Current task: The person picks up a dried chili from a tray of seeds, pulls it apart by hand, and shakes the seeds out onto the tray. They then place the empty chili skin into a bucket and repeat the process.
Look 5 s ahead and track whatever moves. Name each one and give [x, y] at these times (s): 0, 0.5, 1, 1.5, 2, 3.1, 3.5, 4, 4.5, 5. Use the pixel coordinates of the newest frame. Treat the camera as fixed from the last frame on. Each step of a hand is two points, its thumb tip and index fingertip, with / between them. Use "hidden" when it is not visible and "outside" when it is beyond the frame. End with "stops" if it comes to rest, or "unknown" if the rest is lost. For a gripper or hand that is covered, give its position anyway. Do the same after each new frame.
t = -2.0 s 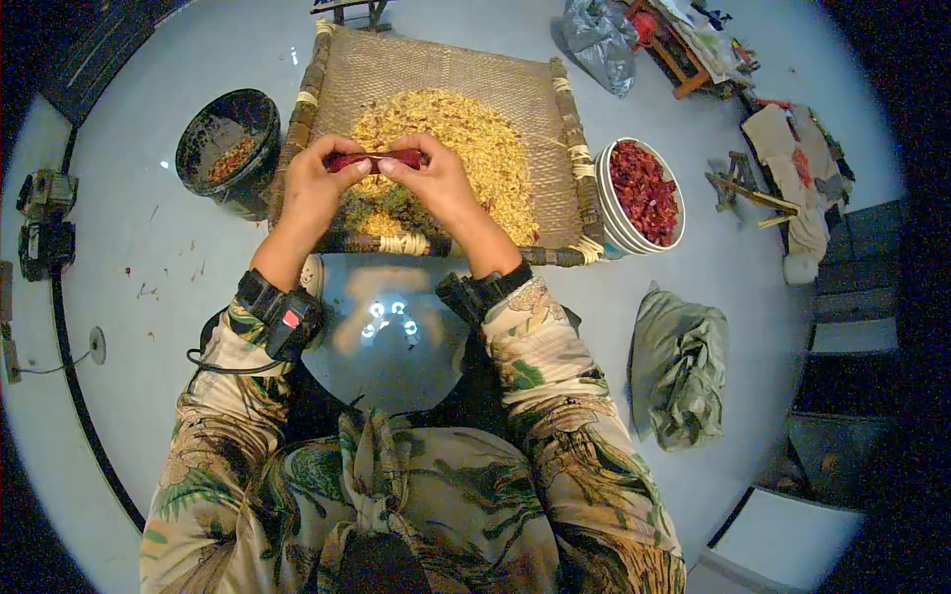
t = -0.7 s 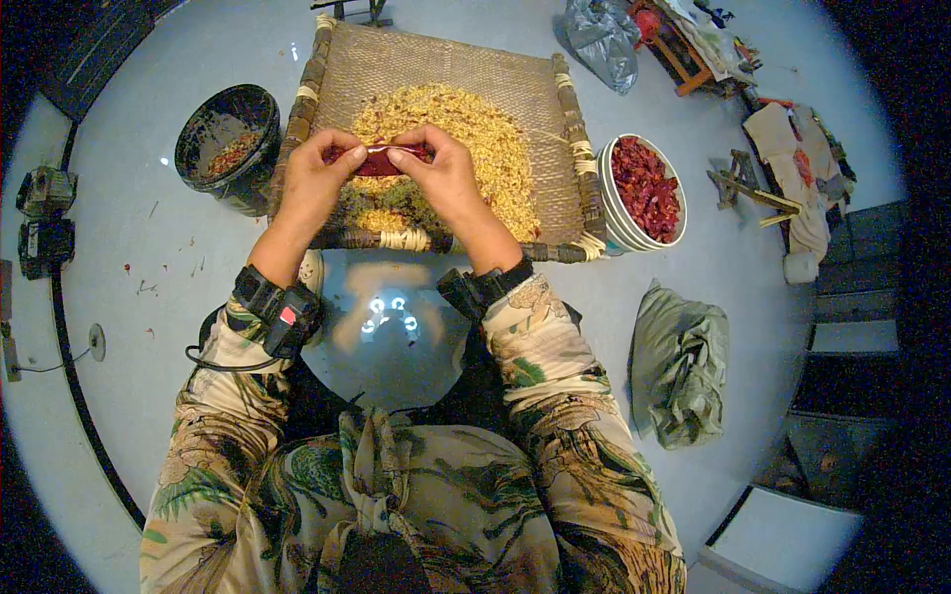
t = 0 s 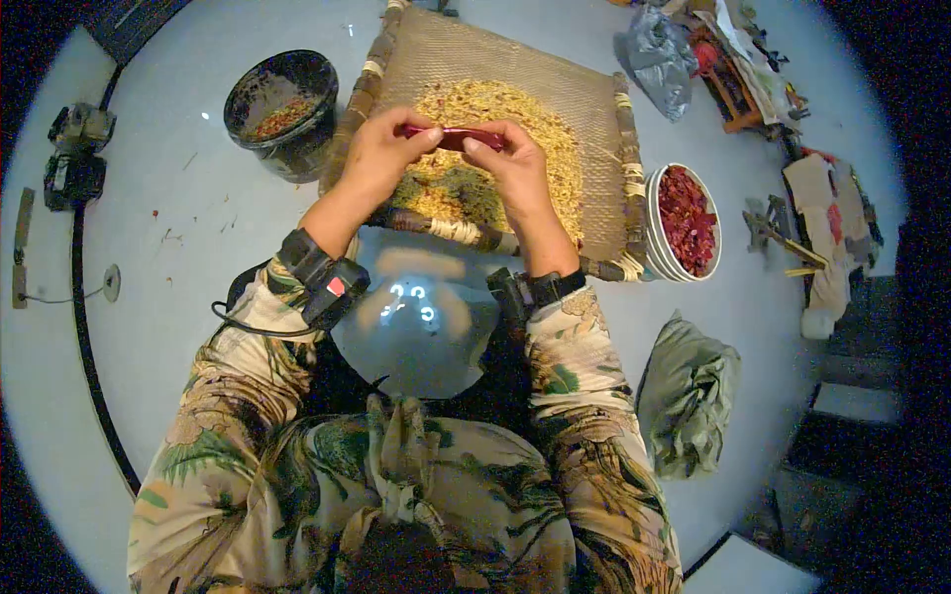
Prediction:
long dried red chili: [453, 138] [453, 140] [461, 145] [453, 151] [458, 147] [457, 145] [456, 148] [454, 154] [447, 202] [444, 201]
right hand: [468, 145]/[474, 130] [471, 136]/[467, 133] [478, 135]/[472, 138] [458, 143]/[454, 140] [473, 133]/[465, 135] [468, 142]/[474, 123] [473, 136]/[468, 134] [454, 157]/[457, 145] [468, 173]/[473, 161] [455, 210]/[462, 192]

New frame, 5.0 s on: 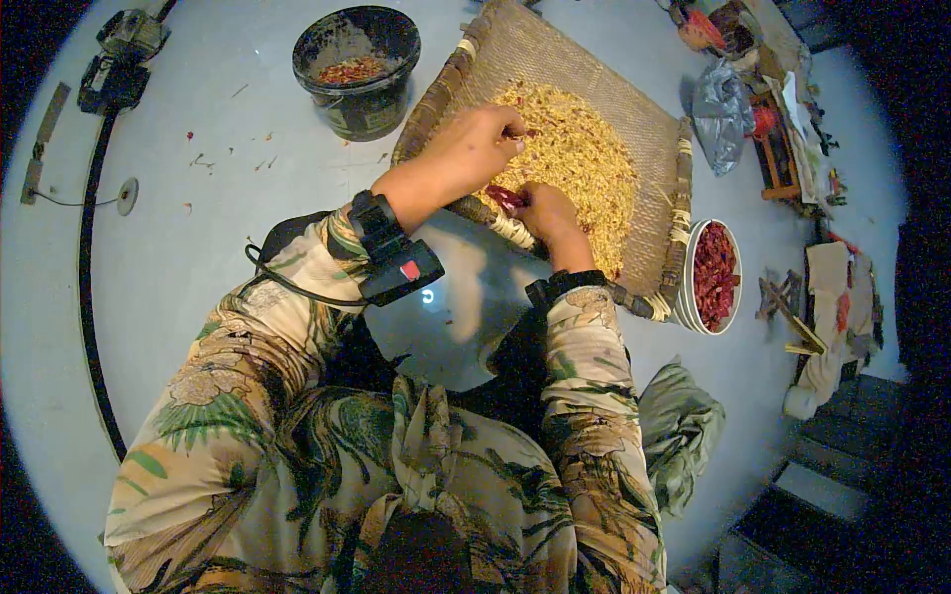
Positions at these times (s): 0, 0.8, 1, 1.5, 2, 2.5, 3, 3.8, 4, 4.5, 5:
long dried red chili: [507, 199] [532, 174] stops
bunch of small red chili flakes: hidden hidden hidden hidden hidden hidden hidden [572, 112] [573, 121] [577, 132] [575, 135]
left hand: [522, 145]/[516, 130] [516, 128]/[506, 113] [516, 125]/[505, 111] [507, 117]/[501, 100] [525, 97]/[512, 85] [528, 83]/[514, 73] [522, 81]/[512, 69] [536, 89]/[517, 83] [541, 92]/[524, 85] [545, 106]/[526, 94] [541, 103]/[521, 92]
right hand: [517, 211]/[527, 195] [536, 132]/[538, 123] [533, 136]/[534, 126] [528, 128]/[528, 121] [517, 133]/[521, 128] [554, 110]/[549, 108] [512, 120]/[515, 116] [580, 101]/[572, 105] [579, 109]/[570, 108] [603, 114]/[573, 114] [580, 123]/[578, 111]

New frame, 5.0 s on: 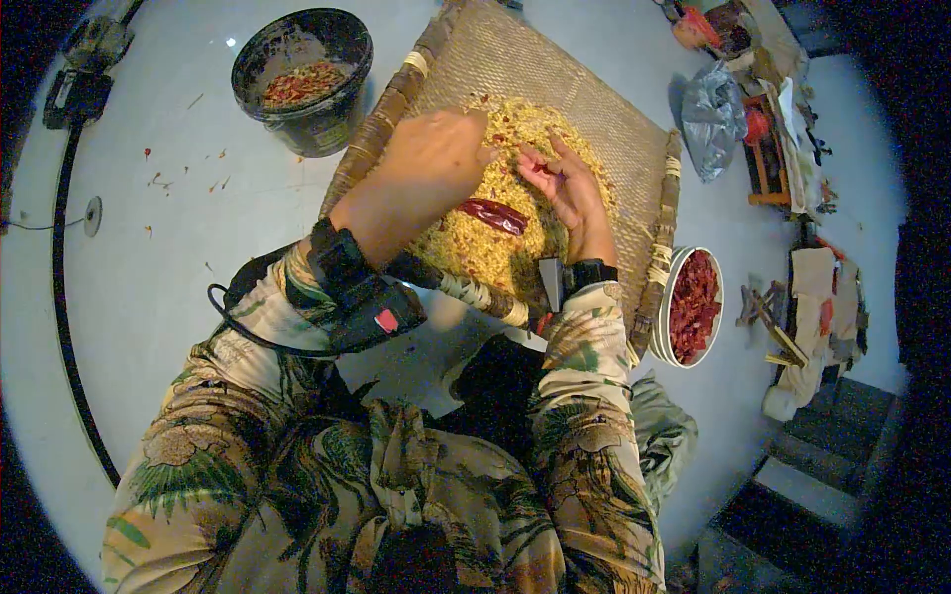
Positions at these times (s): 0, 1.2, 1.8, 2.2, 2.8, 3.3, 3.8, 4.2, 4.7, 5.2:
long dried red chili: [493, 215] [493, 215] [493, 215] [493, 215] [493, 215] [493, 215] [493, 215] [493, 215] [488, 214] [575, 192]
bunch of small red chili flakes: [544, 169] hidden hidden [563, 171] [601, 218] [597, 213] [691, 300] hidden hidden hidden
left hand: [494, 153]/[471, 135] [481, 132]/[460, 125] [488, 134]/[468, 126] [501, 155]/[478, 142] [507, 174]/[486, 157] [511, 172]/[491, 154] [508, 183]/[488, 163] [505, 190]/[491, 166] [510, 184]/[489, 162] [512, 185]/[488, 158]
right hand: [550, 157]/[551, 137] [517, 132]/[512, 138] [531, 140]/[526, 147] [570, 152]/[565, 165] [620, 200]/[604, 195] [629, 201]/[607, 195] [709, 297]/[709, 278] [674, 226]/[666, 221] [503, 234]/[506, 213] [581, 201]/[586, 196]

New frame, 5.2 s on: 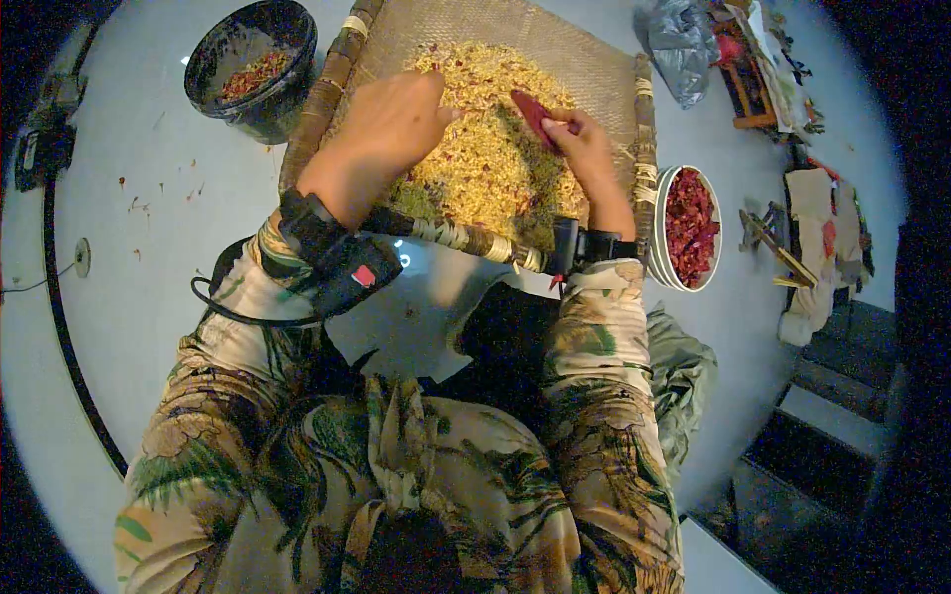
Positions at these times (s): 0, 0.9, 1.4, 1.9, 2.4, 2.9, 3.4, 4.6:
long dried red chili: [539, 119] [494, 110] [486, 96] stops
left hand: [459, 112]/[433, 92] [461, 123]/[452, 107] [456, 114]/[443, 96] stops
right hand: [544, 124]/[550, 119] [534, 203]/[545, 207] [538, 191]/[545, 205] [545, 151]/[546, 153] [532, 143]/[533, 145] [546, 148]/[549, 150] [535, 142]/[542, 143] [543, 128]/[538, 131]

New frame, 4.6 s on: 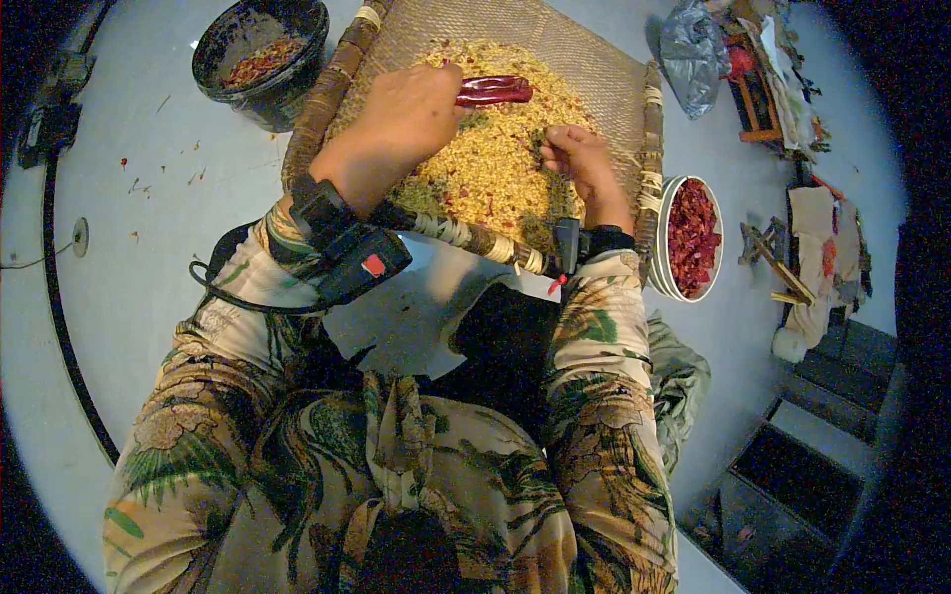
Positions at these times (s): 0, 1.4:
right hand: [552, 130]/[546, 132] [574, 126]/[562, 125]

